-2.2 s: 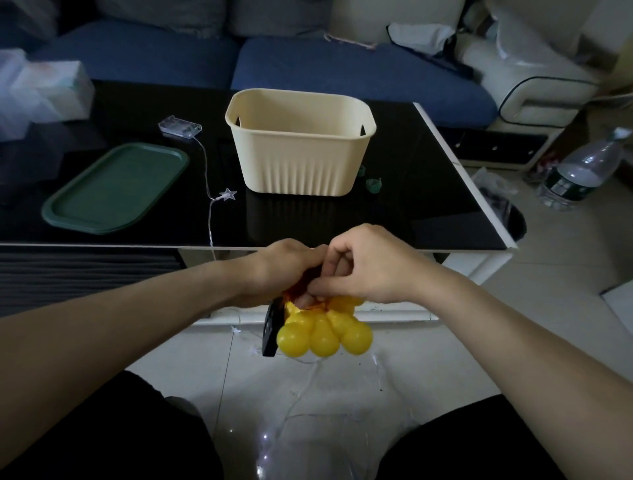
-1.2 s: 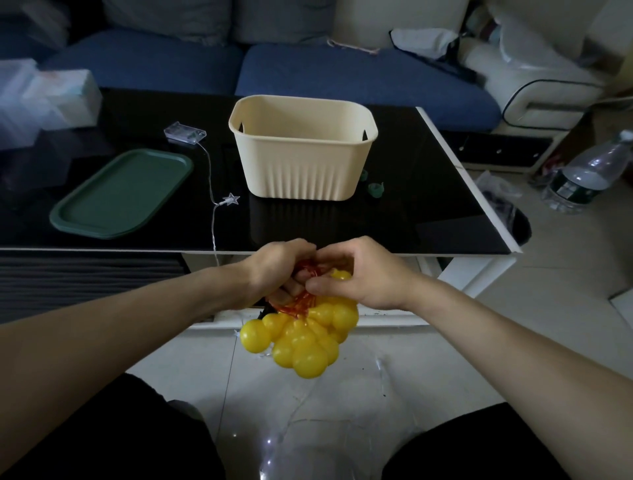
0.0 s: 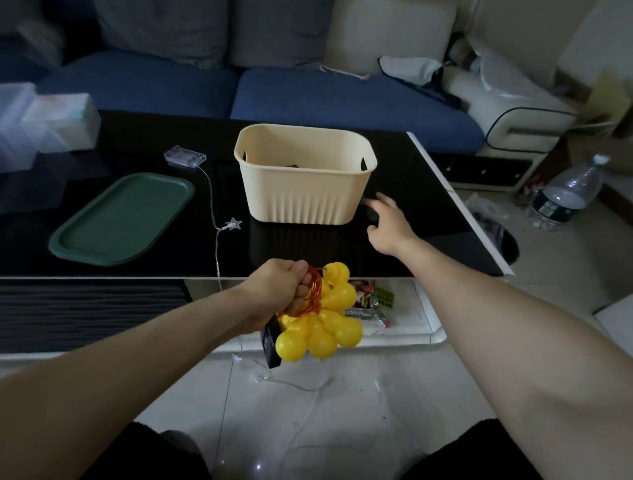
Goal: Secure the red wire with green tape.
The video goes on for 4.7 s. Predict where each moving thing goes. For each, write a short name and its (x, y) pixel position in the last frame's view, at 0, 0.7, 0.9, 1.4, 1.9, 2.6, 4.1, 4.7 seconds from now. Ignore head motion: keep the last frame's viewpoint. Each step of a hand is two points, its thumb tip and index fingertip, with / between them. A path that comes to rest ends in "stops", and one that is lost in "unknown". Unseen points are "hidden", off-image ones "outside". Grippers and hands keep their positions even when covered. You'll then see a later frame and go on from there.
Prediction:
red wire string lights with yellow bulbs: (318, 314) (306, 323) (304, 325) (302, 326) (308, 328) (313, 325) (310, 308) (314, 297)
green tape strip: (372, 214) (322, 266) (307, 278) (307, 291) (304, 294) (339, 305) (305, 276) hidden
left hand: (304, 260)/(307, 282) (287, 260)/(296, 283) (282, 265)/(299, 282) (285, 267)/(295, 281) (298, 266)/(310, 291) (301, 260)/(314, 282) (287, 254)/(298, 270) (293, 242)/(310, 262)
right hand: (373, 228)/(365, 205) (326, 255)/(322, 255) (312, 274)/(307, 264) (315, 278)/(311, 280) (314, 271)/(308, 277) (330, 270)/(342, 281) (337, 279)/(299, 274) (316, 269)/(321, 277)

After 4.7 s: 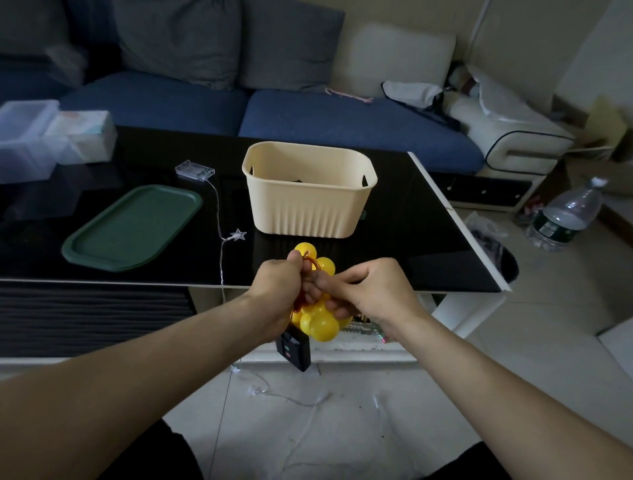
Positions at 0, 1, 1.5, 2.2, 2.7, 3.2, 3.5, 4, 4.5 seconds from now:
red wire string lights with yellow bulbs: (314, 305) (322, 307) (318, 294) (314, 292) (324, 294) (324, 301) (322, 300) (323, 301) (330, 310)
green tape strip: hidden (358, 263) (346, 264) (347, 268) (350, 268) (353, 269) (343, 267) (325, 265) hidden
left hand: (295, 252)/(311, 271) (328, 258)/(328, 275) (316, 242)/(329, 258) (321, 247)/(331, 265) (297, 231)/(338, 267) (316, 232)/(338, 267) (328, 259)/(329, 281) (322, 261)/(322, 264) (325, 264)/(331, 286)
right hand: (316, 277)/(321, 286) (327, 268)/(336, 261) (326, 257)/(337, 263) (326, 253)/(323, 265) (316, 264)/(322, 260) (319, 271)/(331, 265) (322, 274)/(327, 265) (325, 268)/(326, 264) (324, 270)/(333, 262)

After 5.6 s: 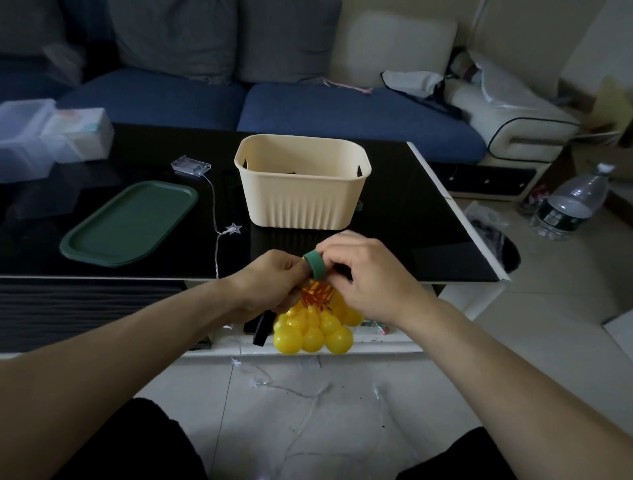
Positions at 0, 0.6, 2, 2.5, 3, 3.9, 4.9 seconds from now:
red wire string lights with yellow bulbs: (315, 315) (316, 313) (325, 339) (316, 341) (326, 320) (316, 318) (305, 335)
green tape strip: (315, 264) (313, 255) (315, 259) (313, 266) (301, 256) (312, 263) (320, 286)
left hand: (315, 261)/(299, 281) (307, 276)/(307, 291) (327, 272)/(324, 312) (325, 293)/(316, 317) (322, 274)/(321, 296) (326, 271)/(304, 259) (313, 285)/(308, 294)
right hand: (325, 274)/(321, 274) (318, 267)/(324, 268) (315, 272)/(323, 273) (316, 281)/(316, 279) (320, 299)/(311, 271) (317, 275)/(311, 264) (318, 300)/(312, 302)

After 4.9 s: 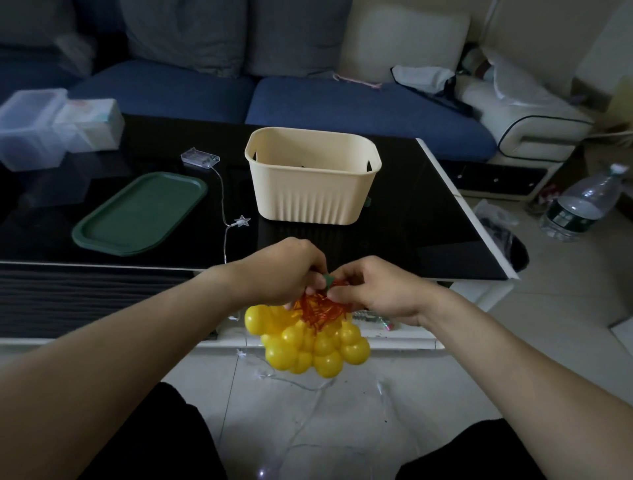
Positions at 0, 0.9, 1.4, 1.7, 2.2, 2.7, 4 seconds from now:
red wire string lights with yellow bulbs: (313, 328) (306, 320) (299, 319) (302, 320) (318, 321) (324, 319) (319, 311)
green tape strip: (328, 280) (308, 277) (304, 278) (305, 246) (320, 248) (326, 243) (325, 259)
left hand: (321, 278)/(316, 288) (302, 267)/(292, 288) (298, 261)/(292, 282) (301, 263)/(300, 283) (311, 263)/(309, 283) (328, 260)/(321, 284) (319, 255)/(325, 252)
right hand: (326, 293)/(320, 295) (315, 278)/(312, 262) (306, 261)/(306, 258) (310, 253)/(314, 254) (319, 242)/(325, 252) (326, 238)/(327, 249) (322, 277)/(330, 250)

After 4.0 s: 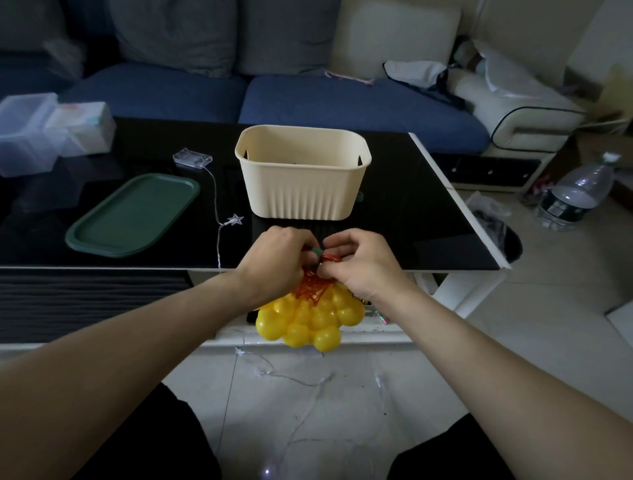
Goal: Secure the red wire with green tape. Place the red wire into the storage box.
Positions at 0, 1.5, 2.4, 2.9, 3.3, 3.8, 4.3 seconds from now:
red wire string lights with yellow bulbs: (312, 305) (310, 300) (320, 310) (333, 306) (328, 243) (337, 87) (328, 147)
green tape strip: (316, 253) (306, 244) (313, 261) (317, 270) (314, 210) hidden hidden
left hand: (311, 250)/(317, 247) (302, 247)/(309, 253) (310, 263)/(302, 270) (314, 263)/(311, 279) (309, 195)/(315, 205) (305, 27)/(313, 47) (306, 134)/(313, 134)
right hand: (314, 271)/(322, 245) (309, 240)/(308, 239) (309, 267)/(303, 244) (320, 276)/(322, 251) (357, 203)/(365, 197) (387, 212)/(387, 201) (368, 219)/(368, 208)

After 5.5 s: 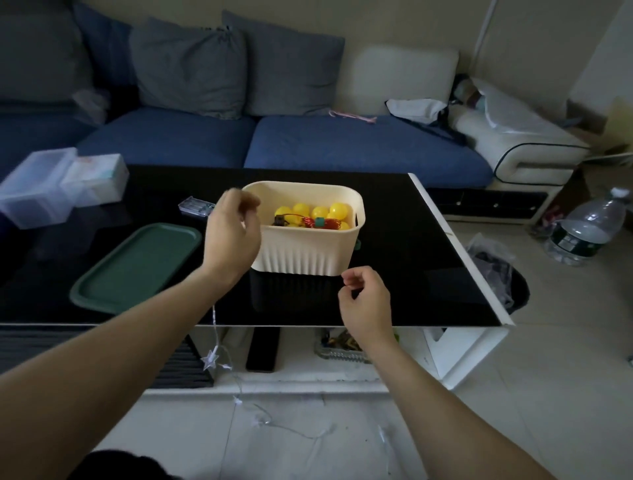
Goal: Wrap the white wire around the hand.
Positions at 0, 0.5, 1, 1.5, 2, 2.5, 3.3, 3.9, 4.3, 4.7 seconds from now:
white wire star string lights: (215, 322) (214, 318) (253, 333) (277, 323) (309, 331) (375, 312) (297, 346) (285, 340) (281, 358) (263, 348)
left hand: (247, 210)/(255, 205) (208, 308)/(226, 306) (258, 314)/(275, 305) (182, 296)/(160, 277) (279, 318)/(282, 313) (314, 338)/(303, 366) (300, 301)/(301, 322) (294, 270)/(311, 278) (294, 279)/(301, 293) (274, 268)/(278, 274)
right hand: (346, 287)/(344, 275) (316, 302)/(312, 299) (251, 330)/(252, 330) (297, 304)/(301, 319) (339, 309)/(359, 325) (431, 264)/(423, 273) (311, 341)/(312, 357) (290, 329)/(285, 355) (285, 325)/(280, 354) (289, 352)/(293, 351)

